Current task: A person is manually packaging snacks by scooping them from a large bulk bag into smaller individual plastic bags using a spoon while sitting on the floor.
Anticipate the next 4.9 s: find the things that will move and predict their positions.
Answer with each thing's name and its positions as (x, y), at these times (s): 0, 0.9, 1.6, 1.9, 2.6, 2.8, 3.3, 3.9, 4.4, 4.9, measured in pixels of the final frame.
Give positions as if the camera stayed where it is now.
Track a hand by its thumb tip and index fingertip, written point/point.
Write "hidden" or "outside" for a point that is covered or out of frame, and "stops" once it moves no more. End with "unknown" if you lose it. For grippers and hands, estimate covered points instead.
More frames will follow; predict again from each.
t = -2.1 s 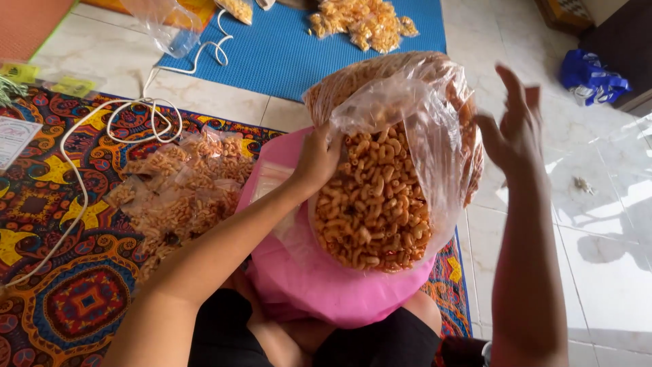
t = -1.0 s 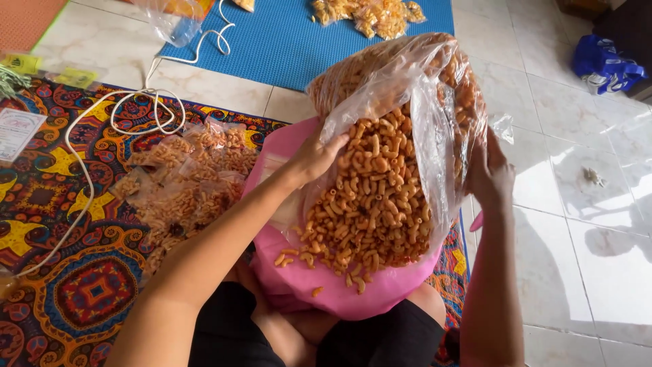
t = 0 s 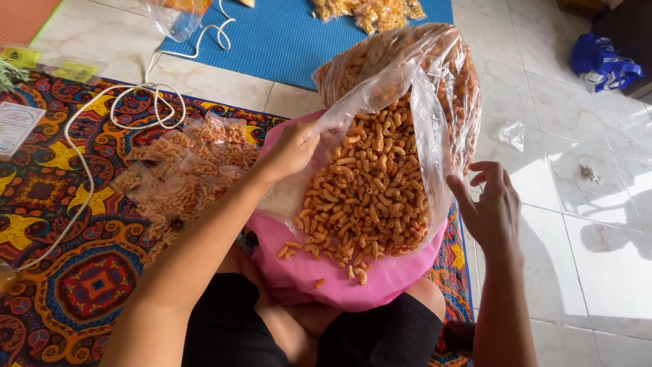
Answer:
metal spoon: hidden hidden hidden hidden (405, 298) (411, 278) (451, 231) (455, 237) (454, 252) (513, 247)
left hand: (316, 137)/(338, 123) (312, 142)/(331, 122) (314, 169)/(314, 139) (298, 187)/(289, 160) (329, 242)/(338, 226) (345, 215)/(352, 203) (279, 154)/(274, 136) (266, 158)/(261, 156) (272, 156)/(268, 153) (275, 154)/(276, 137)
right hand: (458, 173)/(479, 167) (441, 75)/(435, 59) (501, 188)/(501, 191) (369, 299)/(387, 296) (350, 248)/(363, 253) (357, 225)/(364, 230) (478, 203)/(452, 200) (508, 212)/(485, 212) (501, 227)/(483, 225) (570, 225)/(549, 231)

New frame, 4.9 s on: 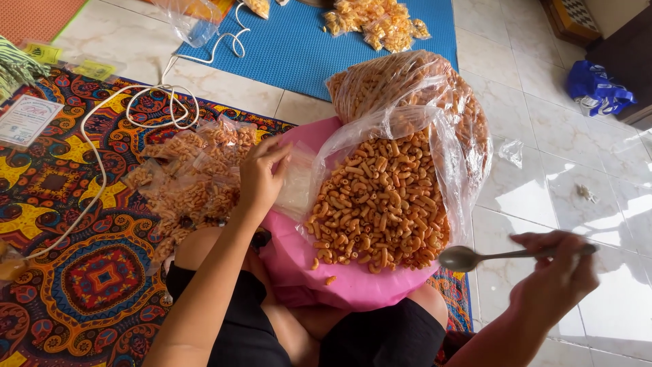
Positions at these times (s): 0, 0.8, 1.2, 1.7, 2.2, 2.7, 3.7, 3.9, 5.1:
metal spoon: (512, 255) hidden hidden hidden hidden hidden (386, 303) (366, 290) (399, 288)
left hand: (287, 158)/(289, 142) (367, 93)/(363, 70) (372, 94)/(365, 74) (426, 60)/(427, 36) (408, 89)/(409, 85) (408, 83)/(417, 70) (275, 178)/(271, 171) (285, 184)/(276, 185) (299, 245)/(295, 222)
right hand: (567, 235)/(547, 240) (504, 141)/(489, 160) (488, 143)/(482, 159) (496, 128)/(494, 124) (478, 107)/(480, 103) (508, 111)/(513, 102) (434, 286)/(423, 281) (413, 282)/(405, 278) (453, 269)/(434, 269)

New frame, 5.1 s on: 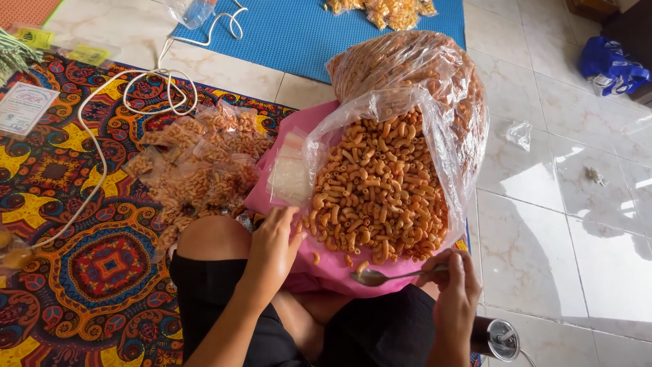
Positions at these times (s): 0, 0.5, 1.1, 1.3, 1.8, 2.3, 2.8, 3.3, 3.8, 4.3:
metal spoon: (402, 275) (392, 259) (449, 204) (400, 268) (367, 256) (374, 242) (381, 226) (397, 216) (411, 212) (419, 219)
small clear zip bag: hidden hidden hidden hidden hidden hidden (314, 207) (321, 204) (330, 202) (331, 209)
left hand: (302, 233)/(297, 209) (329, 245)/(326, 229) (319, 195)/(313, 190) (303, 236)/(307, 217) (306, 238)/(310, 219) (317, 218)/(320, 196) (328, 205)/(323, 224) (350, 230)/(344, 238) (366, 224)/(361, 238) (356, 234)/(352, 252)
right hand: (457, 257)/(438, 257) (429, 258)/(416, 258) (529, 208)/(510, 214) (461, 249)/(443, 252) (414, 256)/(402, 257) (418, 248)/(403, 248) (438, 236)/(420, 234) (455, 226)/(436, 224) (485, 213)/(464, 215) (488, 187)/(471, 199)

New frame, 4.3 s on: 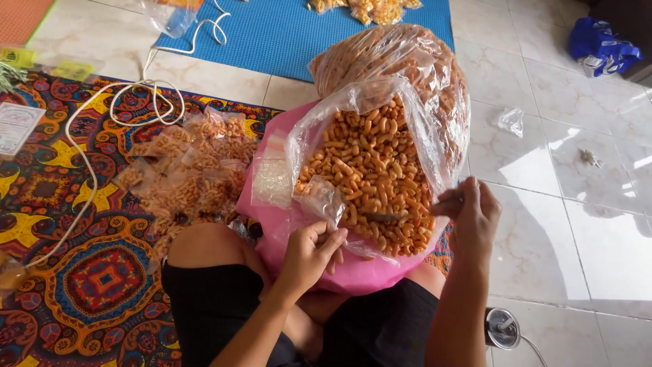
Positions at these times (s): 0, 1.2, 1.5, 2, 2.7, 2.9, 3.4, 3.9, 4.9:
metal spoon: (410, 214) (432, 218) (419, 228) (424, 241) (394, 237) (406, 251) (413, 213) (404, 239) (405, 250)
small clear zip bag: (320, 208) (304, 230) (304, 230) (305, 239) (372, 158) (393, 168) (393, 173) (369, 180) (385, 183)
left hand: (346, 232)/(343, 251) (366, 262)/(367, 250) (365, 241)/(370, 227) (321, 238)/(294, 236) (365, 157)/(357, 154) (367, 185)/(359, 163) (387, 177)/(386, 178) (389, 190)/(378, 193) (382, 206)/(384, 202)
right hand: (475, 179)/(460, 191) (506, 205)/(487, 211) (485, 220)/(467, 224) (504, 244)/(483, 245) (397, 185)/(391, 187) (404, 190)/(407, 191) (381, 191)/(396, 185) (393, 195)/(391, 195) (398, 204)/(396, 204)

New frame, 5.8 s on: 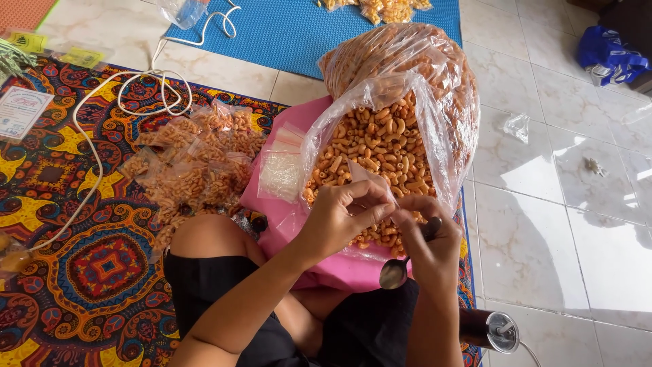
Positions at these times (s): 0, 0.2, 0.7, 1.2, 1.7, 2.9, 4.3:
metal spoon: (409, 256) (408, 259) (421, 264) (436, 270) (409, 281) (412, 184) (443, 163)
small clear zip bag: (371, 187) (378, 194) (378, 222) (373, 271) (358, 280) (335, 193) (362, 178)
left hand: (391, 210)/(391, 207) (387, 218)/(387, 219) (374, 248)/(367, 250) (362, 266)/(360, 262) (367, 269)/(383, 265) (330, 184)/(338, 170) (355, 156)/(375, 156)
right hand: (392, 212)/(398, 205) (398, 213)/(399, 209) (388, 265)/(372, 239) (389, 287)/(391, 264) (377, 279)/(373, 273) (464, 188)/(449, 188) (492, 172)/(490, 162)

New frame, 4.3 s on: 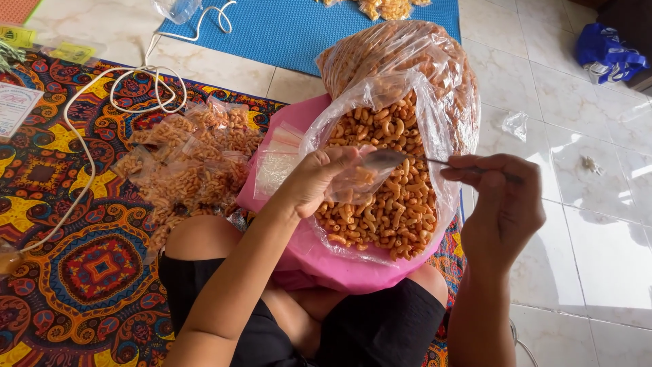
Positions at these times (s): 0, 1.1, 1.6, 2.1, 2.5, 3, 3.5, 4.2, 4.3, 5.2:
metal spoon: (440, 163) (440, 208) (468, 168) (446, 157) (445, 156) (432, 163) (457, 170) (414, 205) (414, 202) (438, 168)
small clear zip bag: (359, 177) (346, 181) (368, 190) (376, 183) (377, 180) (380, 186) (370, 182) (337, 166) (339, 168) (365, 190)
left hand: (351, 155)/(371, 155) (342, 151)/(351, 154) (366, 160)/(379, 169) (370, 153)/(381, 163) (373, 156)/(382, 166) (372, 158)/(396, 160) (360, 153)/(383, 159) (327, 132)/(343, 147) (328, 135)/(344, 146) (358, 159)/(372, 169)
right hand: (489, 172)/(488, 162) (504, 221)/(489, 213) (534, 164)/(525, 154) (499, 153)/(494, 140) (491, 148)/(485, 137) (474, 149)/(467, 141) (545, 187)/(540, 172) (472, 208)/(456, 206) (470, 205)/(455, 203) (484, 165)/(478, 157)

